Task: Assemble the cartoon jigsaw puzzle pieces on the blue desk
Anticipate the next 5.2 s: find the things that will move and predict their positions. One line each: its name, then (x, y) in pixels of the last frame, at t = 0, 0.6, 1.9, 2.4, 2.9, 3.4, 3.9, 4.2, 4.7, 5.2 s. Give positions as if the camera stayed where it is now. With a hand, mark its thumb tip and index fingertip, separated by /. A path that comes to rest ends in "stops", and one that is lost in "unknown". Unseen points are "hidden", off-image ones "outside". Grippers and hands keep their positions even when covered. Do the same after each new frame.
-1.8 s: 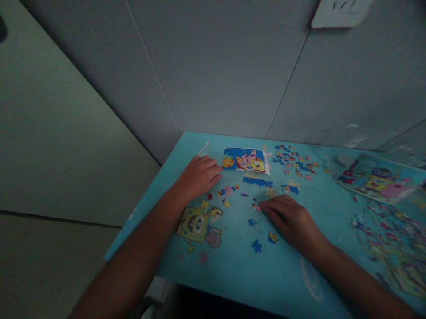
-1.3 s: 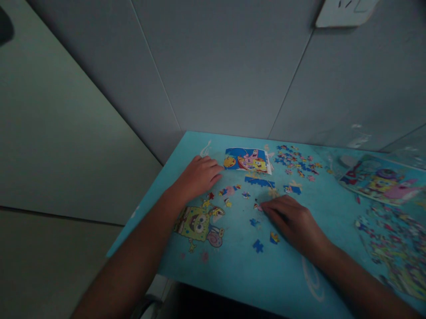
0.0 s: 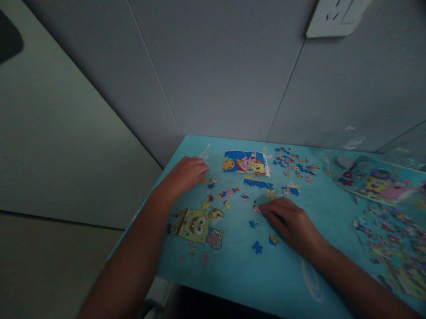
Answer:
short blue and pink puzzle section: (291, 191) (291, 191) (279, 193) (287, 191) (286, 189) (287, 190) (286, 190) (286, 189) (289, 191) (291, 191)
left hand: (205, 173)/(207, 174) (213, 172)/(213, 172) (219, 179)/(220, 179) (237, 191)/(242, 186) (244, 198)/(249, 189) (245, 199)/(252, 189) (248, 199)/(254, 188) (249, 199)/(253, 188) (247, 196)/(255, 186) (236, 182)/(243, 174)
right hand: (266, 214)/(259, 212) (270, 210)/(262, 205) (280, 201)/(272, 197) (296, 195)/(287, 192) (294, 194)/(286, 191) (293, 194)/(283, 189) (296, 196)/(282, 190) (298, 196)/(284, 190) (295, 197)/(283, 193) (266, 219)/(259, 215)

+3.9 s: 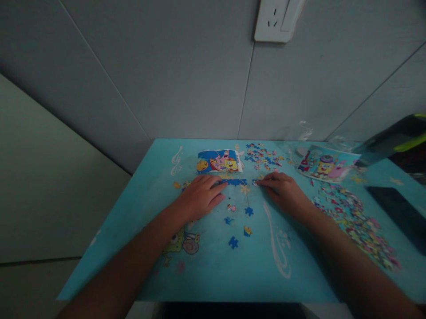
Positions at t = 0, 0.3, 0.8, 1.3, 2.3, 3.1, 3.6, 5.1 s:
blue puzzle piece: (249, 211) (249, 211) (249, 211) (249, 211) (249, 211) (249, 211) (249, 211) (250, 182)
left hand: (223, 197)/(228, 185) (224, 197)/(228, 186) (222, 194)/(229, 184) (210, 182)/(216, 173) (175, 162)/(177, 161) (179, 166)/(175, 174) (180, 166)/(176, 176) (241, 193)/(249, 186)
right hand: (267, 186)/(255, 183) (268, 187)/(257, 183) (265, 189)/(254, 186) (240, 213)/(233, 211) (248, 201)/(243, 200) (248, 202)/(242, 201) (254, 195)/(248, 193) (255, 180)/(250, 181)

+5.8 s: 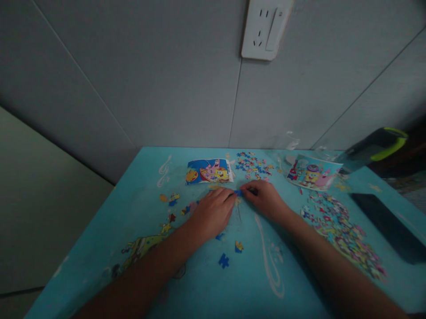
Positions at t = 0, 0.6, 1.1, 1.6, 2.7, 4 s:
right hand: (244, 192)/(240, 192) (251, 194)/(246, 192) (245, 198)/(238, 196) (250, 197)/(245, 190) (248, 196)/(243, 192) (253, 193)/(248, 193)

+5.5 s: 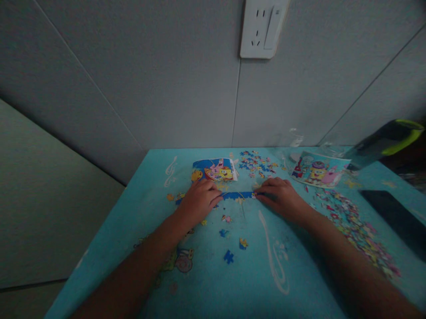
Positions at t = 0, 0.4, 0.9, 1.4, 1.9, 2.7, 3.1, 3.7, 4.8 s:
yellow and blue puzzle piece: (244, 244) (244, 244) (244, 244) (244, 244) (243, 245) (242, 233) (241, 221) stops
pink puzzle piece: (227, 218) (227, 218) (227, 218) (227, 218) (228, 219) hidden hidden hidden (218, 236)
left hand: (221, 199)/(222, 196) (219, 191)/(219, 190) (205, 200)/(203, 201) (210, 210)/(217, 206) (218, 225)/(228, 215) (221, 243)/(226, 236) (226, 259)/(239, 244) (237, 268)/(239, 260) (170, 184)/(162, 190)
right hand: (259, 197)/(254, 193) (261, 194)/(256, 189) (257, 196)/(251, 193) (240, 227)/(231, 224) (245, 250)/(245, 245) (246, 237)/(244, 235) (248, 217)/(241, 218) (248, 216)/(243, 217) (246, 222)/(241, 219)

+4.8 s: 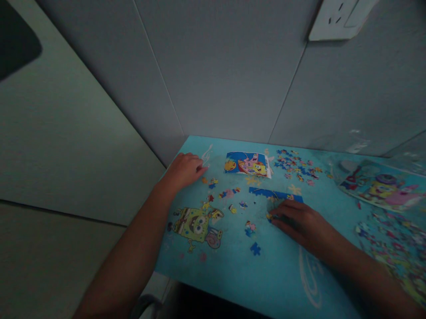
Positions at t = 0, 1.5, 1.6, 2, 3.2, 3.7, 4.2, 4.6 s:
blue puzzle piece: (256, 249) (256, 249) (256, 249) (255, 250) (265, 219) (263, 220) (267, 216) (308, 204)
yellow and blue puzzle piece: (270, 217) (257, 229) (256, 229) hidden (257, 230) stops
left hand: (205, 168)/(197, 172) (217, 182)/(201, 187) (217, 181)/(201, 186) (216, 178)/(204, 183) stops
right hand: (276, 221)/(270, 217) (263, 232)/(259, 227) (264, 233)/(258, 229) (260, 260)/(255, 251) (268, 222)/(259, 215) (267, 222)/(260, 214) (273, 217)/(268, 216) (312, 203)/(308, 205)

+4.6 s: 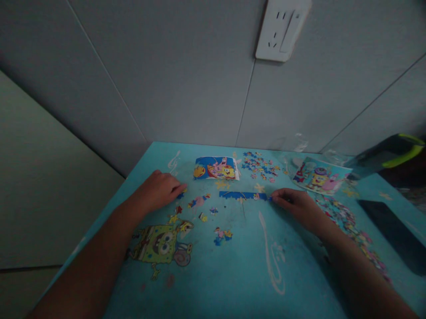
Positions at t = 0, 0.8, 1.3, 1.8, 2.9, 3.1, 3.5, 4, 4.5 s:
left hand: (185, 187)/(174, 194) (186, 190)/(175, 195) (186, 189)/(176, 194) (185, 190)/(175, 195) (186, 188)/(175, 195) (186, 188)/(175, 195) (186, 188)/(175, 195) (186, 188)/(176, 195) (175, 177)/(165, 185)
right hand: (273, 198)/(271, 201) (270, 203)/(267, 200) (268, 203)/(265, 199) (271, 199)/(267, 198) (270, 193)/(267, 193) (269, 198)/(267, 196) (270, 197)/(268, 198) (268, 198)/(267, 196) (270, 196)/(270, 194)

